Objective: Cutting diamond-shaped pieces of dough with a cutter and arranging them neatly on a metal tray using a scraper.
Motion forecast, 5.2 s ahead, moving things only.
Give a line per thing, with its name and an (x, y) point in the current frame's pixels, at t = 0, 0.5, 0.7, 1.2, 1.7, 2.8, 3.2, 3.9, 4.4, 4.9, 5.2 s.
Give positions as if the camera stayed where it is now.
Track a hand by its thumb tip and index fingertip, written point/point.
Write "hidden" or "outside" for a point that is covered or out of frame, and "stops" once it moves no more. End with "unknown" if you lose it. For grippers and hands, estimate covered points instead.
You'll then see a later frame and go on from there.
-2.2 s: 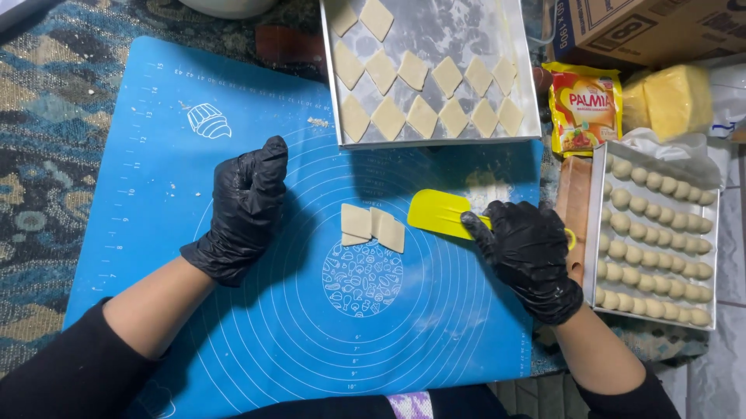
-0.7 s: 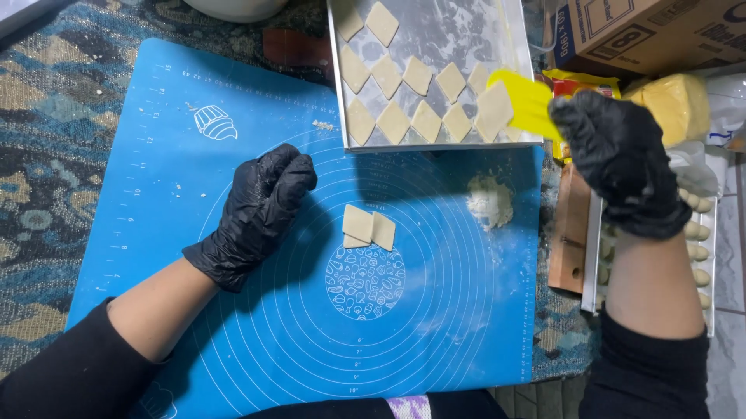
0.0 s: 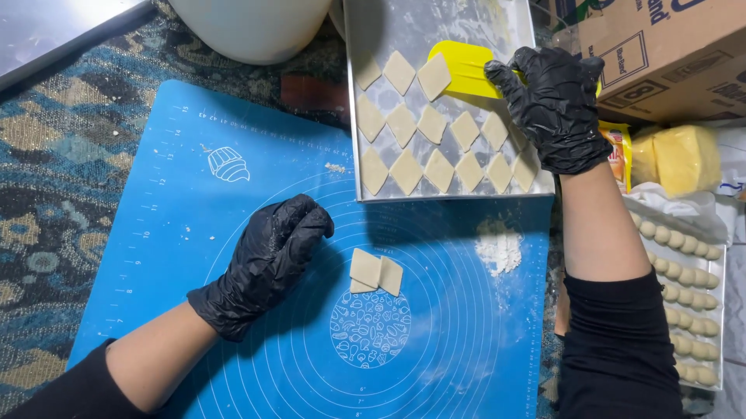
yellow plastic scraper: (495, 73) (523, 53) (499, 82) (495, 83) (576, 103) (456, 280) (454, 285) (537, 103) (536, 103) (528, 107) (530, 97)
diamond-shaped dough piece: (390, 276) (390, 276) (390, 276) (390, 276) (390, 276) (397, 287) (403, 290) (482, 87) (467, 92) hidden hidden
left hand: (318, 219)/(328, 234) (317, 220)/(329, 235) (317, 225)/(330, 236) (318, 220)/(329, 237) (325, 222)/(296, 243) (326, 225)/(307, 254) (328, 225)/(317, 251) (333, 245)/(346, 200) (344, 240)/(365, 203) stops
right hand: (496, 68)/(517, 67) (520, 50)/(557, 49) (500, 76)/(532, 63) (492, 79)/(527, 68) (573, 97)/(601, 111) (459, 283)/(460, 259) (462, 289)/(461, 266) (532, 92)/(547, 88) (538, 98)/(544, 94) (535, 100)/(555, 95) (538, 93)/(557, 90)

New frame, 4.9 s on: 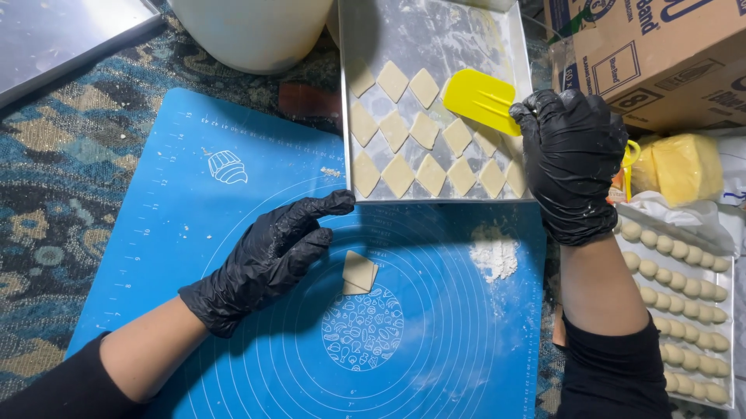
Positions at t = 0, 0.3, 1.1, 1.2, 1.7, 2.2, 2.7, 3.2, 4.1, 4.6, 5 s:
yellow plastic scraper: (516, 111) (518, 101) (456, 282) (449, 278) (434, 263) (433, 259) (441, 268) (581, 156) (560, 84) (548, 74) (566, 80)
diamond-shaped dough piece: (359, 270) (359, 270) (359, 270) (359, 270) (360, 277) (365, 267) (386, 256) (523, 136) (488, 93) (487, 102) (487, 102)
left hand: (325, 234)/(348, 200) (328, 236)/(350, 202) (353, 258)/(348, 231) (353, 276)/(358, 242) (352, 300)/(350, 264) (359, 281)/(359, 253) (363, 249)/(345, 219) (339, 243)/(353, 227) stops
right hand: (523, 104)/(543, 99) (525, 97)/(544, 94) (460, 294)/(452, 265) (455, 294)/(446, 264) (435, 280)/(434, 249) (431, 277)/(432, 249) (432, 283)/(434, 253) (586, 156)/(579, 157) (557, 80)/(567, 74) (551, 70)/(562, 68) (575, 78)/(582, 73)

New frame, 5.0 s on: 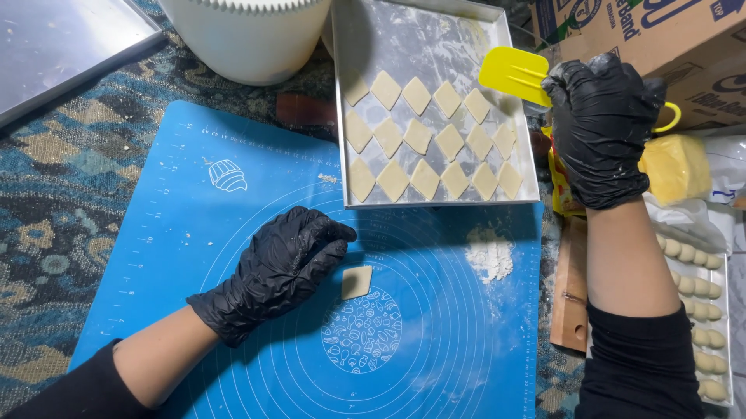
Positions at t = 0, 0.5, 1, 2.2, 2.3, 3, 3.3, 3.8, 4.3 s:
yellow plastic scraper: (552, 84) (559, 206) (449, 327) (462, 282) (451, 282) (442, 282) (452, 281) (447, 276) (537, 244)
diamond-shaped dough piece: (357, 282) (357, 282) (357, 282) (368, 277) (369, 276) (378, 273) (383, 272) (383, 270) (476, 220)
left hand: (336, 245)/(349, 235) (332, 231)/(299, 252) (343, 258)/(332, 262) (343, 276)/(331, 271) (343, 275)/(334, 266) (338, 288)/(351, 252) (343, 291)/(357, 252) (340, 289)/(357, 259) (335, 270)/(356, 265)
right hand: (560, 81)/(567, 77) (559, 199)/(564, 194) (469, 350)/(445, 316) (465, 301)/(461, 279) (456, 302)/(446, 282) (441, 303)/(437, 277) (439, 301)/(448, 273) (454, 294)/(442, 272) (541, 251)/(527, 226)

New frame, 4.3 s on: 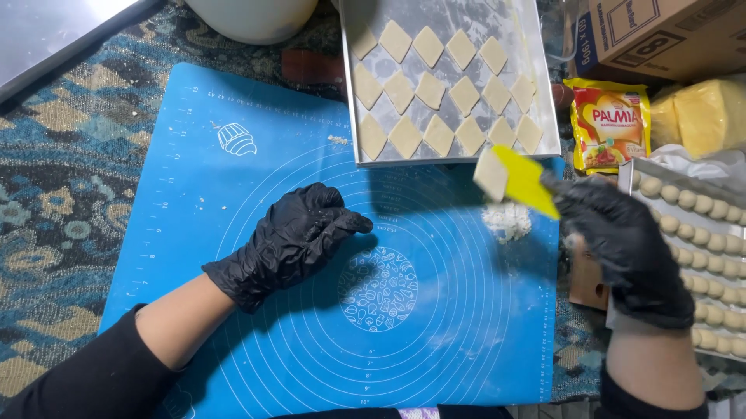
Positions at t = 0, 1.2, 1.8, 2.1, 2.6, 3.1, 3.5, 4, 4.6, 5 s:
yellow plastic scraper: (556, 196) (589, 71) (598, 64) (617, 52) (605, 64) (584, 86) (597, 68) (548, 180) (409, 281) (409, 281)
diamond-shaped dough piece: (491, 175) (521, 55) (519, 54) stops
left hand: (345, 227)/(367, 222) (346, 230)/(368, 220) (348, 232)/(369, 219) (346, 234)/(367, 219) (349, 234)/(369, 216) (348, 233)/(368, 219) (346, 234)/(368, 219) (350, 221)/(351, 211) (345, 190)/(335, 191) (345, 180)/(354, 165)
right hand: (560, 202)/(544, 178) (585, 71)/(591, 55) (590, 70)/(604, 55) (606, 35)/(654, 44) (599, 63)/(630, 52) (592, 108)/(584, 65) (598, 85)/(597, 47) (540, 207)/(535, 165) (538, 84)/(546, 65) (518, 80)/(523, 55)

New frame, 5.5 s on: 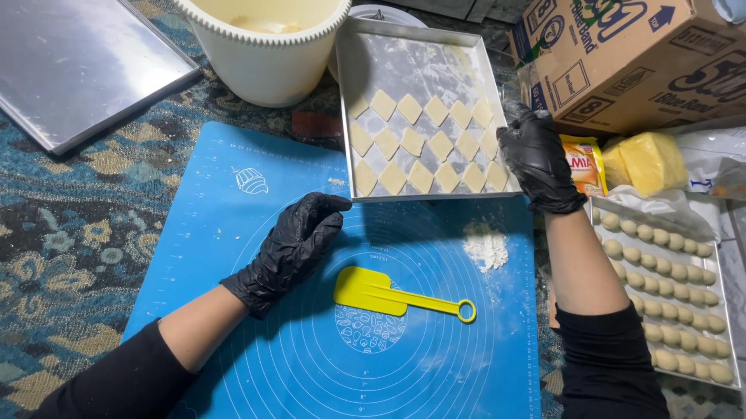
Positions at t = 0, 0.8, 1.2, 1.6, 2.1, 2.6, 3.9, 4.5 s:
yellow plastic scraper: (400, 297) (404, 300) (406, 303) (406, 301) (406, 295) (417, 270) (444, 250) (421, 268)
left hand: (341, 210)/(353, 201) (352, 237)/(332, 263) (363, 281)/(354, 267) (360, 280)/(360, 265) (341, 224)/(343, 217) (328, 205)/(334, 207) (335, 209)/(333, 198) (336, 211)/(326, 196)
right hand: (502, 128)/(508, 108) (405, 294)/(426, 307) (402, 300)/(424, 311) (404, 304)/(414, 295) (421, 309)/(423, 291) (417, 287)/(436, 266) (450, 273)/(443, 244) (426, 283)/(424, 254)

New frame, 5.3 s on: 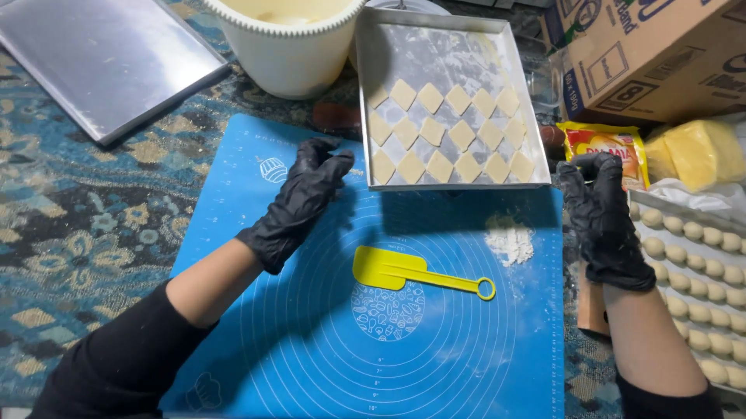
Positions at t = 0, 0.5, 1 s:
metal tray with dough diamonds: (448, 100) (475, 114) (663, 266)
diamond-shaped dough piece: (430, 98) (459, 105) (673, 264)
diamond-shaped dough piece: (458, 100) (492, 105) (696, 274)
diamond-shaped dough piece: (484, 104) (525, 108) (711, 277)
diamond-shaped dough piece: (508, 101) (555, 105) (722, 280)
left hand: (346, 157)/(337, 148) (395, 201)/(402, 199) (547, 321)/(547, 292)
right hand: (568, 170)/(573, 167) (583, 213)/(585, 186) outside

